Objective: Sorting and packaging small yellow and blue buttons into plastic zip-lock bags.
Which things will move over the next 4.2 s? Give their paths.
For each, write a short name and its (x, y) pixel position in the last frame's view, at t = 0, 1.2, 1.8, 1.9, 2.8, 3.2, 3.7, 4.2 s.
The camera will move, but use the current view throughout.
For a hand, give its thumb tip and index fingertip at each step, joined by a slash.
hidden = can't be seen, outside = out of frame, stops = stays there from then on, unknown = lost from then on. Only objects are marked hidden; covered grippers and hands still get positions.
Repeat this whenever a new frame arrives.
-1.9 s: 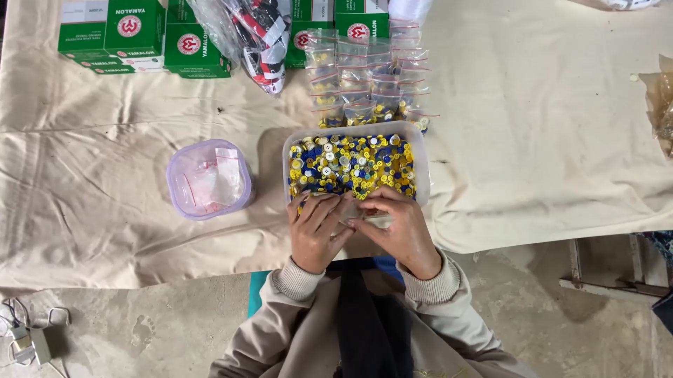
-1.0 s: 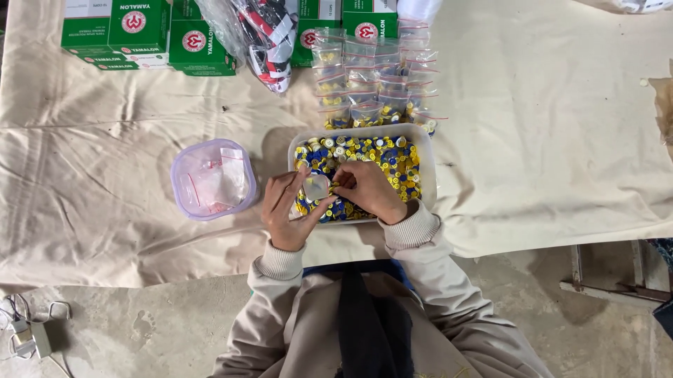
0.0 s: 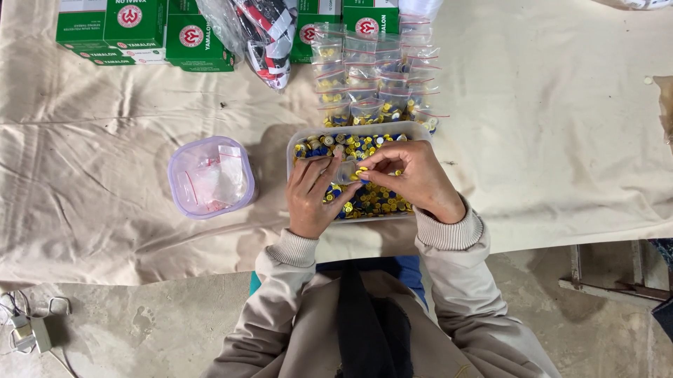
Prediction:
small clear zip-lock bag: (346, 173) (309, 165) (329, 175) (336, 179) (327, 176) (331, 178) (350, 181) (348, 183)
pinch of yellow buttons: hidden (339, 193) (354, 169) (360, 171) hidden hidden hidden hidden
pinch of white-backed buttons: hidden hidden hidden hidden hidden (360, 163) (367, 179) (362, 179)
left hand: (357, 177)/(341, 153) (328, 170)/(297, 144) (345, 182)/(321, 152) (351, 183)/(331, 157) (341, 183)/(321, 157) (344, 184)/(324, 157) (363, 188)/(347, 162) (362, 188)/(346, 162)
right hand: (364, 176)/(360, 165) (341, 194)/(345, 194) (355, 174)/(352, 169) (361, 175)/(356, 166) (365, 169)/(369, 156) (361, 167)/(362, 164) (365, 183)/(358, 174) (365, 184)/(357, 173)

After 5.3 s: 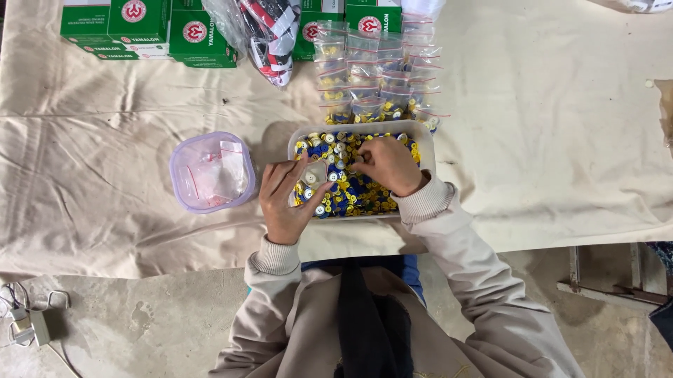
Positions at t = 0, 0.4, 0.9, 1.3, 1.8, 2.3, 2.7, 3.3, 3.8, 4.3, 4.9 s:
small clear zip-lock bag: (313, 174) (318, 178) (325, 180) (345, 179) (353, 179) (355, 178) (352, 179) (320, 173) (327, 176) (347, 178) (350, 178)
pinch of blue and white buttons: hidden (354, 167) (352, 167) (371, 165) (364, 169) (363, 171) hidden hidden hidden hidden hidden
pinch of yellow and white buttons: hidden hidden hidden hidden hidden hidden hidden hidden (355, 154) (360, 167) (368, 165)
left hand: (329, 179)/(307, 154) (333, 183)/(311, 157) (340, 185)/(319, 158) (357, 184)/(341, 160) (364, 183)/(350, 159) (364, 183)/(349, 160) (363, 184)/(348, 161) (334, 179)/(313, 154) (339, 183)/(319, 156) (359, 183)/(343, 161) (361, 183)/(345, 159)
right hand: (354, 165)/(359, 157) (356, 173)/(357, 164) (356, 168)/(355, 166) (372, 164)/(366, 155) (368, 170)/(360, 158) (368, 173)/(359, 160) (358, 161)/(352, 148) (350, 159)/(343, 145) (353, 156)/(358, 156) (360, 174)/(356, 168) (358, 175)/(358, 164)

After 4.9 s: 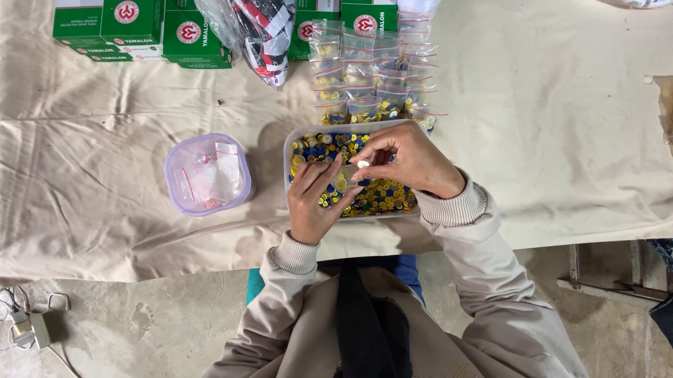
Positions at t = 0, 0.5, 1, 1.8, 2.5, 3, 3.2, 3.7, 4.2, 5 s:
small clear zip-lock bag: (345, 178) (337, 176) (331, 175) (350, 182) (348, 180) (333, 177) (333, 176) (342, 178) (355, 181) (354, 181)
pinch of blue buttons: hidden hidden hidden hidden hidden hidden hidden (374, 157) (367, 164) (366, 174)
left hand: (356, 183)/(340, 159) (349, 180)/(331, 155) (345, 180)/(324, 154) (364, 187)/(350, 165) (358, 185)/(345, 163) (346, 182)/(327, 156) (345, 181)/(325, 156) (353, 185)/(336, 162) (368, 187)/(353, 165) (367, 186)/(352, 162)
right hand: (353, 176)/(353, 165) (354, 144)/(351, 140) (350, 186)/(351, 180) (363, 175)/(358, 166) (360, 167)/(352, 156) (360, 183)/(354, 169) (352, 187)/(350, 179) (379, 160)/(373, 154) (371, 169)/(365, 158) (357, 180)/(366, 171)

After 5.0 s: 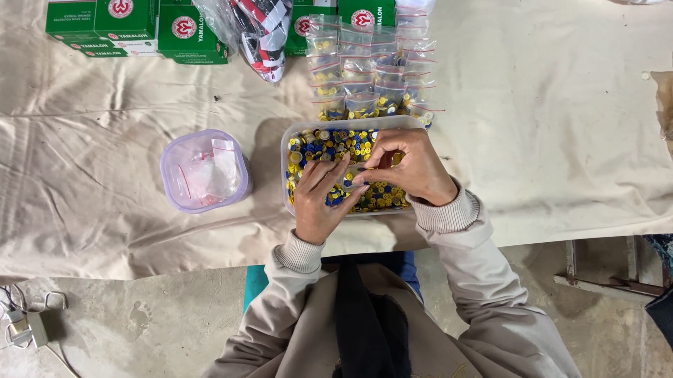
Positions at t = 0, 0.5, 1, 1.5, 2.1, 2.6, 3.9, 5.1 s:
small clear zip-lock bag: (351, 177) (350, 177) (335, 172) (336, 173) (358, 181) (356, 181) (344, 174) (357, 181)
left hand: (364, 183)/(349, 158) (366, 182)/(352, 160) (346, 177)/(328, 153) (348, 177)/(330, 155) (370, 186)/(357, 163) (368, 185)/(356, 162) (353, 179)/(338, 157) (370, 186)/(356, 163)
right hand: (354, 176)/(363, 167) (350, 175)/(358, 167) (379, 202)/(396, 188) (386, 196)/(383, 193) (373, 172)/(370, 163) (369, 174)/(365, 164) (398, 185)/(398, 181) (371, 169)/(366, 159)

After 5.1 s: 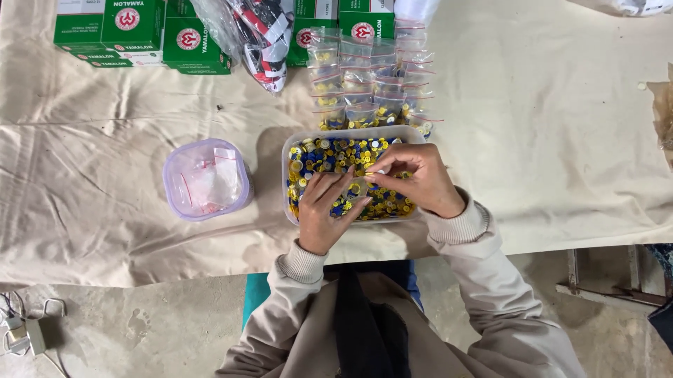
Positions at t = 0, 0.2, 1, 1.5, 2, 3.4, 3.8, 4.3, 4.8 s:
right hand: (369, 178)/(365, 168) (361, 178)/(359, 169) (358, 180)/(355, 176) (356, 189)/(355, 181) (408, 164)/(403, 165) (362, 184)/(357, 177) (364, 189)/(361, 183) (367, 187)/(360, 183) (403, 181)/(400, 177)

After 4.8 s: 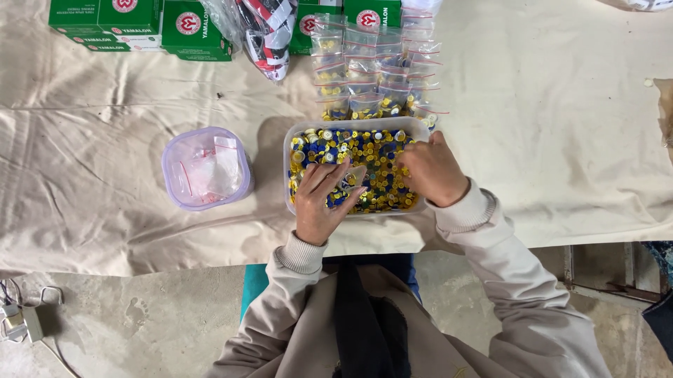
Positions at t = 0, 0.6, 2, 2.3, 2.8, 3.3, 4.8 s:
right hand: (406, 174)/(403, 170) (407, 175)/(411, 186) (402, 195)/(402, 197) (390, 192)/(390, 193) (372, 165)/(366, 159) (369, 169)/(361, 166) (372, 162)/(360, 162)

